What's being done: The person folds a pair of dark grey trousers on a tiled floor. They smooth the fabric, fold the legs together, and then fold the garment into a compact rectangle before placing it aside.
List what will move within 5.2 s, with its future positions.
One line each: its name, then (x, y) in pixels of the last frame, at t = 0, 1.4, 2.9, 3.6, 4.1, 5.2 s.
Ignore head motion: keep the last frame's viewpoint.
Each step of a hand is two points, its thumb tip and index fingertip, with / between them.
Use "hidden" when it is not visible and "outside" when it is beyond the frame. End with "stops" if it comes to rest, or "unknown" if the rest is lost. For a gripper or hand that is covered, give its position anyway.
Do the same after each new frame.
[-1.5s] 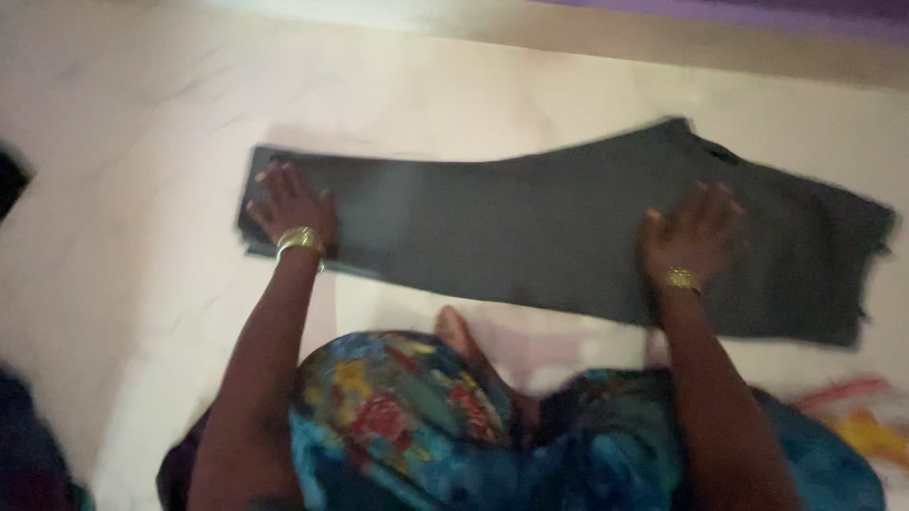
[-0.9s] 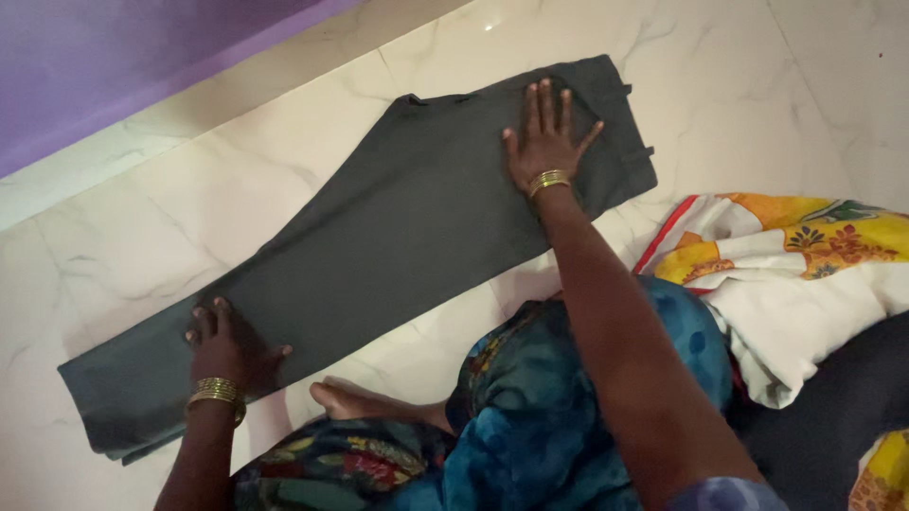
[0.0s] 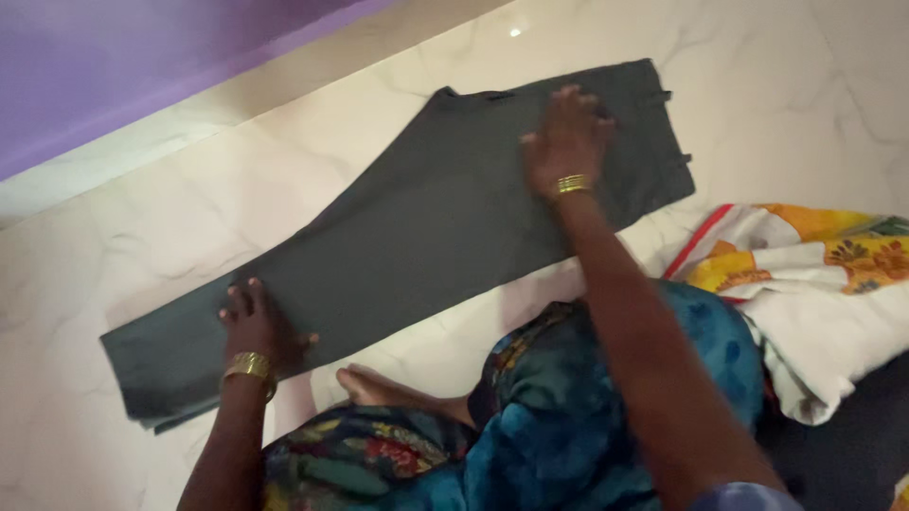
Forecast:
left hand: (316, 338)/(253, 279) (172, 342)/(73, 390) (357, 288)/(275, 258) (367, 310)/(283, 258) (370, 312)/(287, 260) (173, 357)/(139, 397)
right hand: (528, 142)/(561, 94) (463, 210)/(483, 165) (465, 216)/(484, 169) (574, 124)/(618, 80) (520, 163)/(544, 112) (462, 232)/(468, 184)

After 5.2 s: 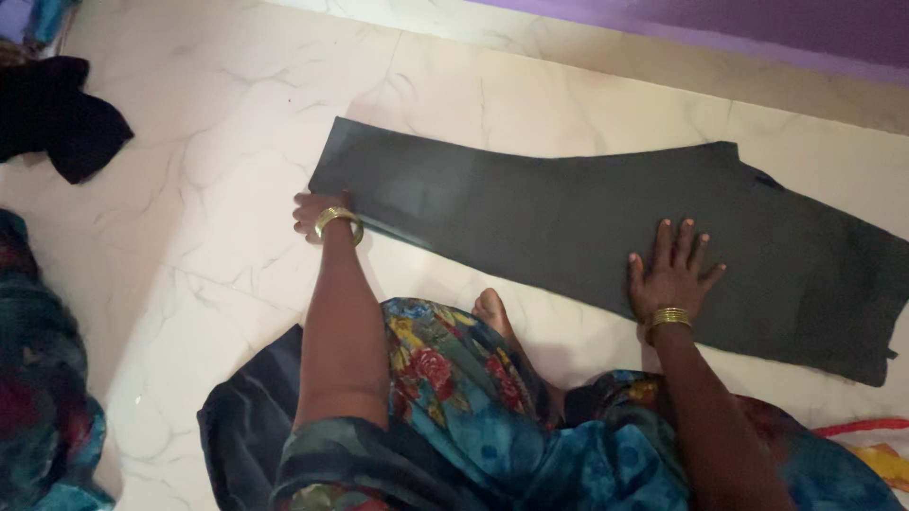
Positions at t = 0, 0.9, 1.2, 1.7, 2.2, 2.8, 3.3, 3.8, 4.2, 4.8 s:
dark grey trousers: (611, 234) (658, 237) (652, 237) (655, 239) (666, 247) (666, 247) (666, 247) (666, 247) (653, 248) (613, 243)
left hand: (347, 195)/(306, 206) (523, 231)/(517, 213) (472, 220)/(469, 198) (468, 221)/(463, 198) (570, 248)/(563, 202) (502, 199)/(483, 164) (540, 225)/(535, 180) (541, 224)/(535, 182) (540, 226)/(534, 184) (533, 226)/(528, 183)
right hand: (634, 256)/(668, 221) (637, 260)/(673, 228) (639, 258)/(676, 226) (496, 224)/(512, 177) (556, 221)/(589, 185) (554, 221)/(582, 186) (653, 231)/(684, 200) (886, 331)/outside (853, 327)/(854, 350) (627, 279)/(646, 229)

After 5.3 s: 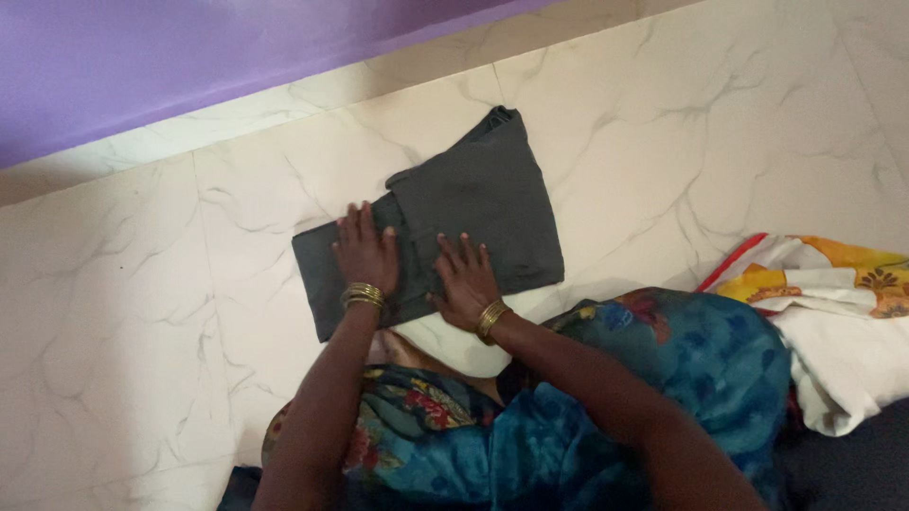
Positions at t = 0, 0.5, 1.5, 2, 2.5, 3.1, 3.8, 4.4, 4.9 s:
dark grey trousers: (440, 227) (440, 227) (440, 227) (440, 227) (440, 227) (440, 227) (435, 231) (418, 242) (451, 230)
left hand: (393, 233)/(367, 204) (438, 250)/(425, 210) (435, 258)/(422, 218) (437, 267)/(425, 224) (439, 267)/(426, 225) (437, 267)/(424, 224) (332, 296)/(296, 299) (286, 269)/(272, 267) (424, 230)/(427, 226)
right hand: (433, 297)/(438, 263) (506, 200)/(534, 163) (483, 181)/(503, 142) (423, 250)/(426, 202) (524, 184)/(548, 149) (492, 268)/(522, 232) (429, 309)/(427, 251) (425, 301)/(411, 267) (423, 311)/(409, 278)

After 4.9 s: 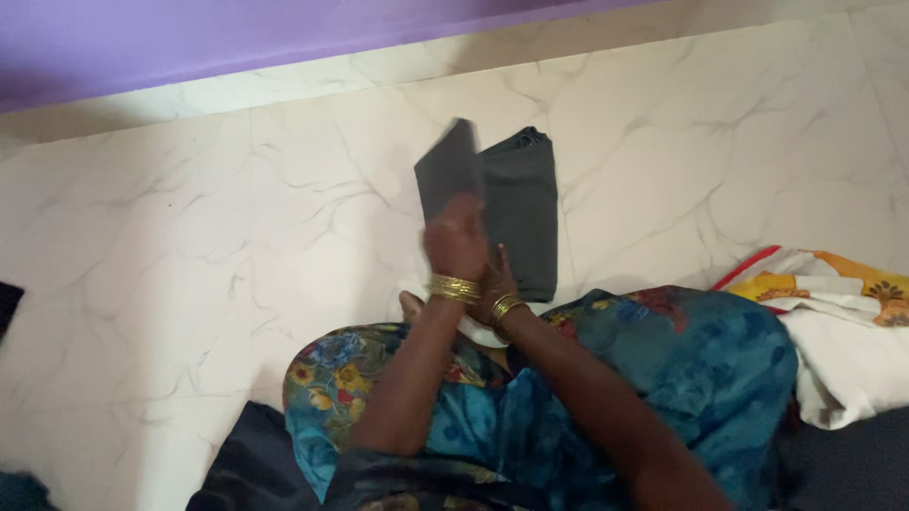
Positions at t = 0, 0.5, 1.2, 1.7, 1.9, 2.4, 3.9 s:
dark grey trousers: (497, 210) (507, 224) (495, 241) (493, 252) (494, 252) (517, 259) (504, 237)
left hand: (475, 204)/(477, 202) (556, 243)/(557, 244) (511, 299)/(523, 293) (527, 332)/(535, 320) (545, 307)/(535, 297) (473, 244)/(473, 206) (491, 232)/(481, 194)
right hand: (454, 287)/(445, 254) (423, 338)/(416, 319) (549, 232)/(574, 200) (534, 242)/(558, 217) (538, 238)/(551, 218) (548, 244)/(564, 258) (525, 213)/(543, 174)

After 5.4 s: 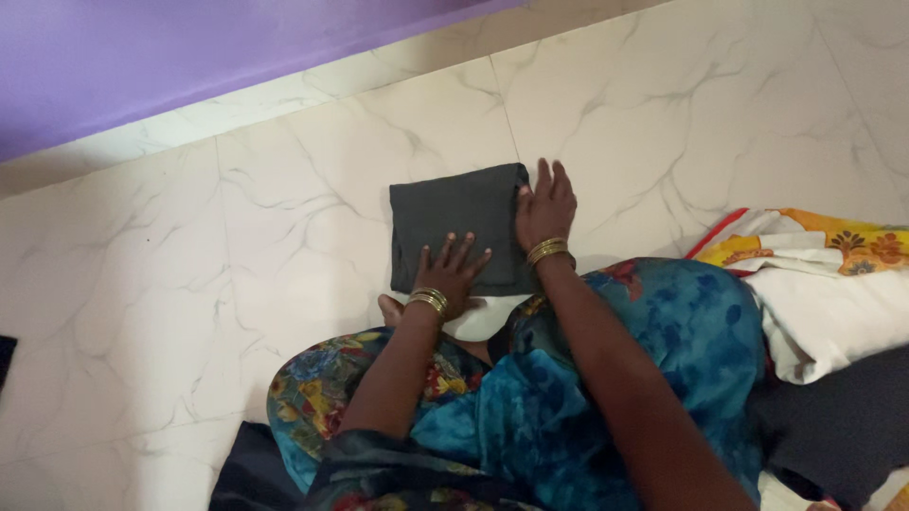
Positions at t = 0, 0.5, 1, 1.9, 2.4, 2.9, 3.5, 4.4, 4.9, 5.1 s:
dark grey trousers: (466, 230) (466, 230) (466, 230) (466, 230) (466, 230) (457, 227) (455, 234) (455, 210) (463, 228) (463, 228)
left hand: (482, 298)/(487, 251) (457, 239)/(445, 205) (461, 241)/(447, 207) (461, 244)/(447, 209) (434, 247)/(388, 211) (424, 249)/(369, 207) (374, 238)/(400, 237) (458, 238)/(435, 208) (462, 252)/(432, 218) (461, 248)/(429, 214)
right hand: (523, 187)/(542, 161) (467, 231)/(471, 191) (483, 201)/(506, 161) (493, 191)/(510, 151) (491, 244)/(547, 202) (503, 237)/(527, 173) (546, 205)/(517, 215) (469, 234)/(473, 196) (474, 261)/(484, 222) (485, 233)/(511, 197)

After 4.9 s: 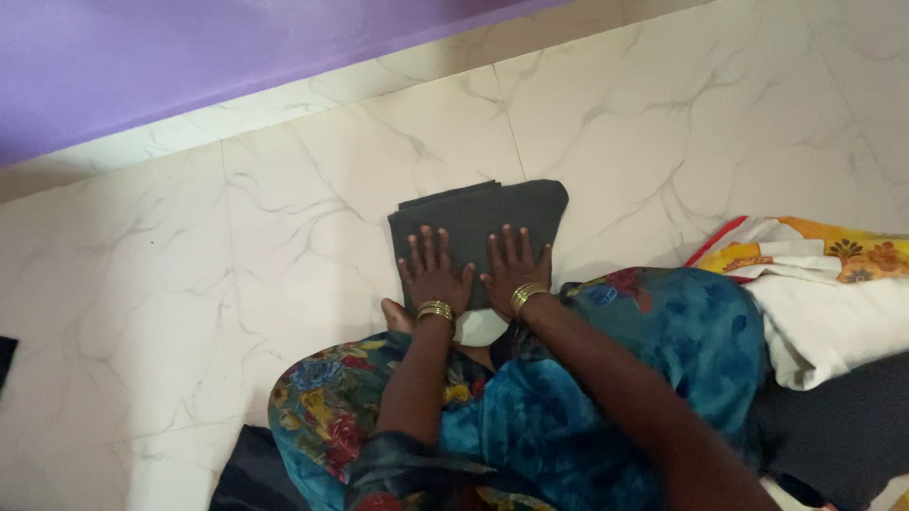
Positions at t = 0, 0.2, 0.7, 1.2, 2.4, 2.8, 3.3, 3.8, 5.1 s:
dark grey trousers: (474, 241) (474, 241) (474, 241) (474, 241) (474, 241) (481, 258) (511, 239) outside outside
left hand: (470, 265)/(440, 230) (470, 261)/(437, 226) (461, 266)/(441, 229) (466, 259)/(436, 226) (443, 237)/(418, 208) (448, 243)/(426, 208) (425, 225)/(420, 217) (436, 216)/(427, 211) (832, 364)/(850, 315)
right hand: (483, 275)/(492, 235) (494, 246)/(520, 210) (451, 259)/(453, 219) (472, 211)/(488, 174) (456, 225)/(469, 183) (464, 237)/(480, 214) (499, 212)/(515, 216) outside (871, 287)/outside

